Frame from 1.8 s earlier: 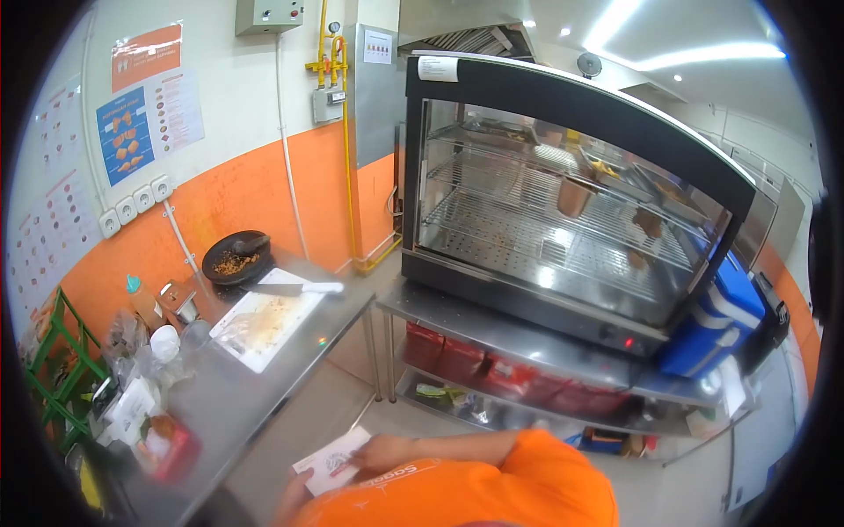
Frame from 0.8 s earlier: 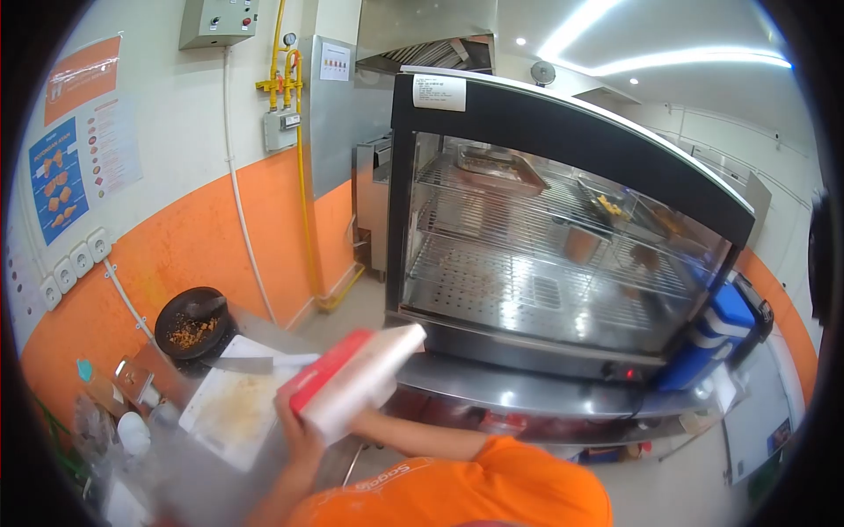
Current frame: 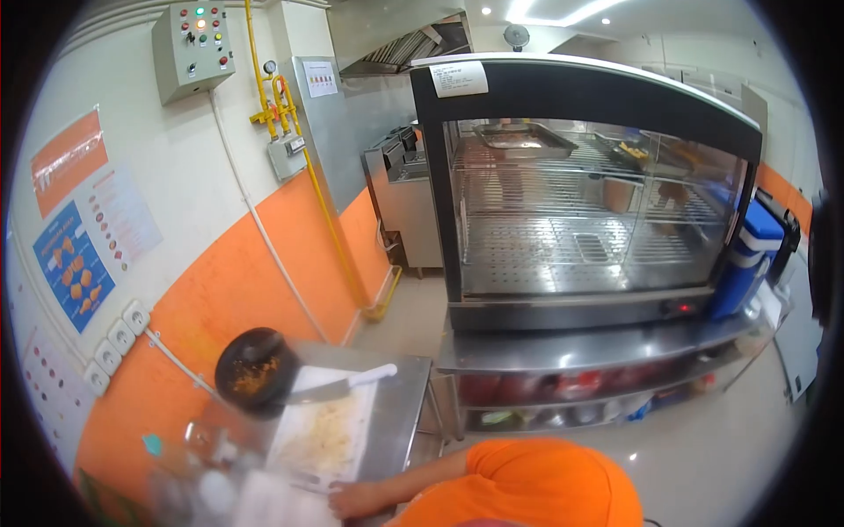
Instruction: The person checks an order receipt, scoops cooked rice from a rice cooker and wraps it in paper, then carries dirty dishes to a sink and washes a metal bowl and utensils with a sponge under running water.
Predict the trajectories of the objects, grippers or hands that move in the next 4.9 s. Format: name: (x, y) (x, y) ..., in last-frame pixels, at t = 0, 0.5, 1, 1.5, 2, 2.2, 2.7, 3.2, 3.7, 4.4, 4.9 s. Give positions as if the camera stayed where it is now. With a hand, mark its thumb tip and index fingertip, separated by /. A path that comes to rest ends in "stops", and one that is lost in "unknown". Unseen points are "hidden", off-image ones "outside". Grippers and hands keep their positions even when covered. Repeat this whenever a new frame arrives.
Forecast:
black rice cooker lid: (783, 217) (783, 217) (783, 217) (783, 217) (783, 217) (783, 217) (786, 217) (784, 198) (763, 168) (757, 162) (757, 162)
left hand: (299, 507)/(289, 501) (402, 474)/(371, 461) (754, 363)/(757, 357) (788, 209)/(786, 199) (792, 278)/(788, 275) (798, 240)/(794, 230) (799, 220)/(795, 211) (801, 183)/(795, 179) (792, 228)/(789, 220) (793, 240)/(791, 244) (793, 241)/(792, 243)
right hand: (347, 516)/(347, 514) (572, 481)/(537, 496) (712, 482)/(708, 480) (778, 369)/(778, 368) (805, 268)/(805, 265) (801, 236)/(801, 230) (798, 235)/(798, 224) (795, 213)/(796, 201) (783, 162)/(778, 162) (773, 230)/(772, 230) (768, 232)/(766, 230)

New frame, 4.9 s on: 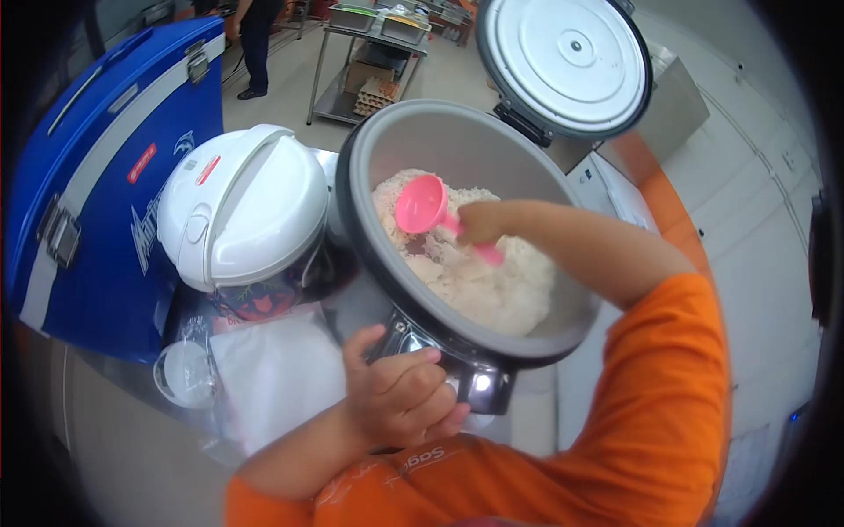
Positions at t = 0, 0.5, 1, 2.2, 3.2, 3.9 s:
pink rice scoop: (425, 206) (406, 230) (483, 299) (444, 226) (447, 241) (472, 208)
portion of cooked rice: hidden hidden (469, 304) (427, 239) (447, 256) (472, 223)
left hand: (460, 403)/(430, 403) (458, 403)/(440, 398) (459, 406)/(426, 400) (437, 402)/(408, 399) (436, 398)/(410, 396) (437, 400)/(414, 393)
right hand: (457, 242)/(468, 234) (439, 229)/(443, 218) (522, 303)/(530, 290) (474, 256)/(493, 264) (496, 262)/(508, 266) (523, 265)/(527, 281)

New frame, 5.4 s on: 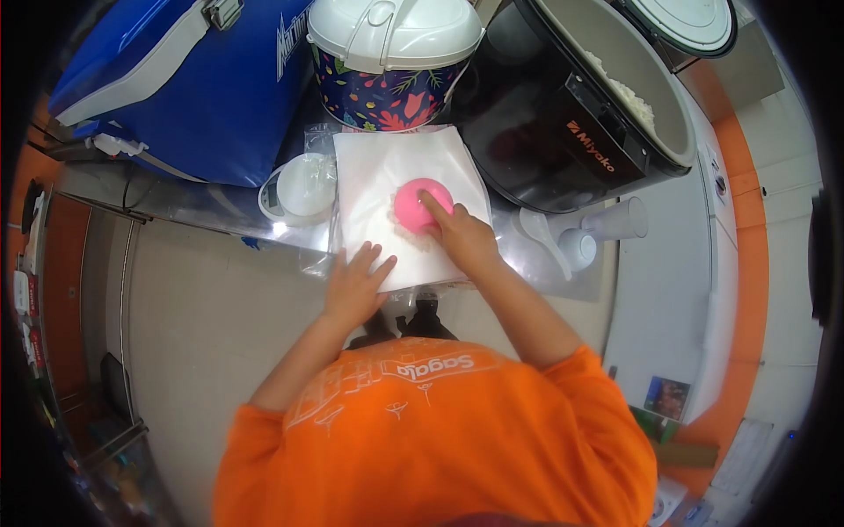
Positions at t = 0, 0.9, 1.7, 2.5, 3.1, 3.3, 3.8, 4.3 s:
pink rice scoop: (423, 206) (562, 121) hidden hidden (582, 73) (582, 73) hidden hidden
white wrapping paper sheet: (402, 211) (402, 211) (416, 224) (420, 218) (421, 211) (412, 211) (394, 243) (387, 230)
portion of cooked rice: (401, 215) (419, 214) (419, 214) (419, 214) (419, 214) (408, 222) (395, 250) (390, 232)
left hand: (386, 294)/(393, 260) (384, 294)/(385, 273) (387, 289)/(383, 276) (403, 290)/(395, 267) (393, 253)/(395, 249) (376, 280)/(382, 276) (339, 278)/(339, 265) (402, 302)/(411, 284)
right hand: (427, 237)/(421, 201) (592, 191)/(604, 146) (471, 268)/(471, 263) (472, 273)/(464, 265) (466, 295)/(463, 276) (462, 282)/(464, 255) (446, 278)/(443, 271) (440, 236)/(442, 234)

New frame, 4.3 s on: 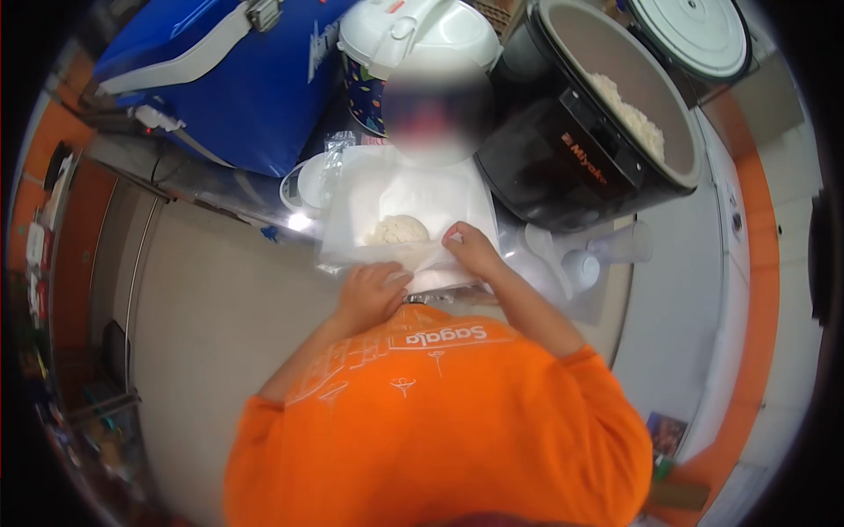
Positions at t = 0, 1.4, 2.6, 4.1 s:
white wrapping paper sheet: (396, 231) (397, 243) (410, 248) (386, 247)
left hand: (400, 296)/(409, 280) (364, 261)/(369, 245) (368, 253)/(377, 236) (343, 254)/(345, 239)
right hand: (445, 241)/(447, 239) (406, 261)/(392, 234) (450, 261)/(447, 249) (382, 247)/(384, 221)

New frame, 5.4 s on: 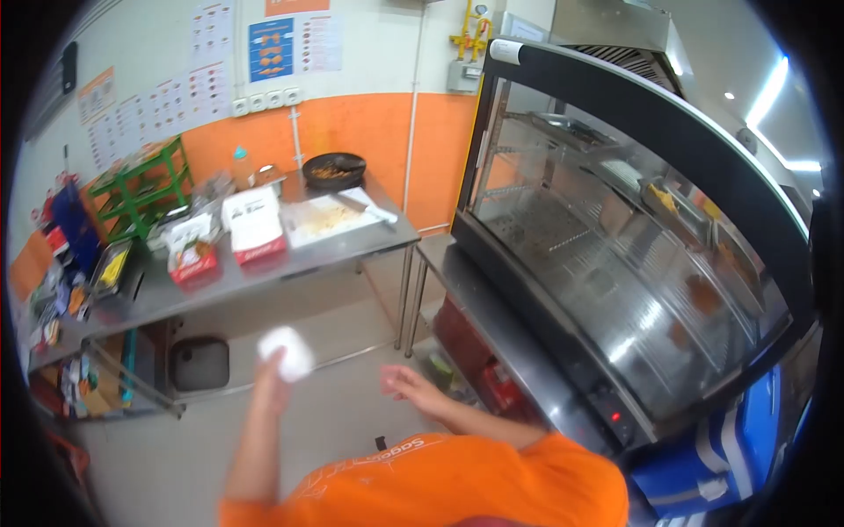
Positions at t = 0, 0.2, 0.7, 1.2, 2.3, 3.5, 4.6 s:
white wrapping paper sheet: (286, 353) (252, 230) (269, 230) (265, 234) hidden hidden hidden
left hand: (282, 348)/(280, 336) (256, 227)/(250, 222) (270, 218)/(274, 225) (261, 228)/(266, 236) (416, 499)/(423, 491) unknown
right hand: (389, 381)/(382, 372) (376, 348)/(375, 347) (356, 357)/(360, 361) (317, 353)/(326, 358) outside unknown

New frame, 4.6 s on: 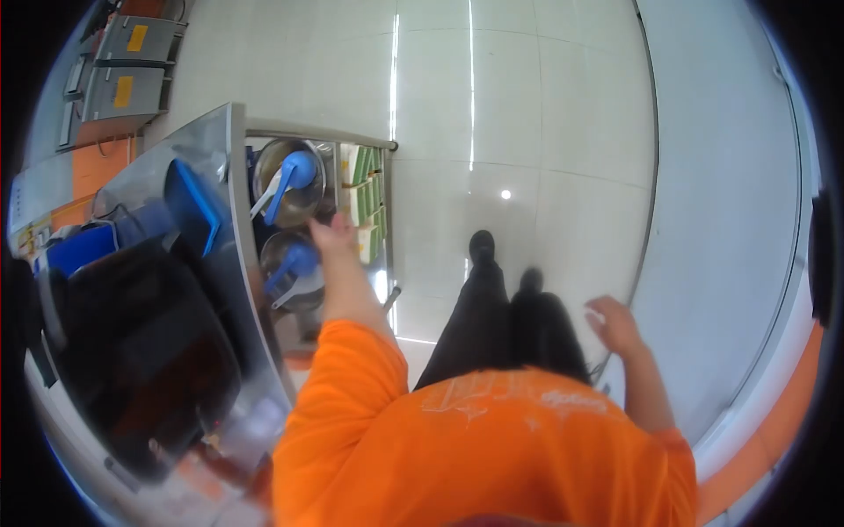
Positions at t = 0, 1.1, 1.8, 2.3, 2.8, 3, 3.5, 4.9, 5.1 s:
metal mixing bowl: (290, 182) (531, 114) hidden hidden hidden hidden hidden hidden hidden
blue scoop and white spatula: (283, 184) (518, 117) hidden hidden hidden hidden hidden hidden hidden
left hand: (307, 218)/(328, 218) (494, 197)/(475, 183) unknown
right hand: (597, 315)/(598, 304) (679, 131)/(669, 110) unknown

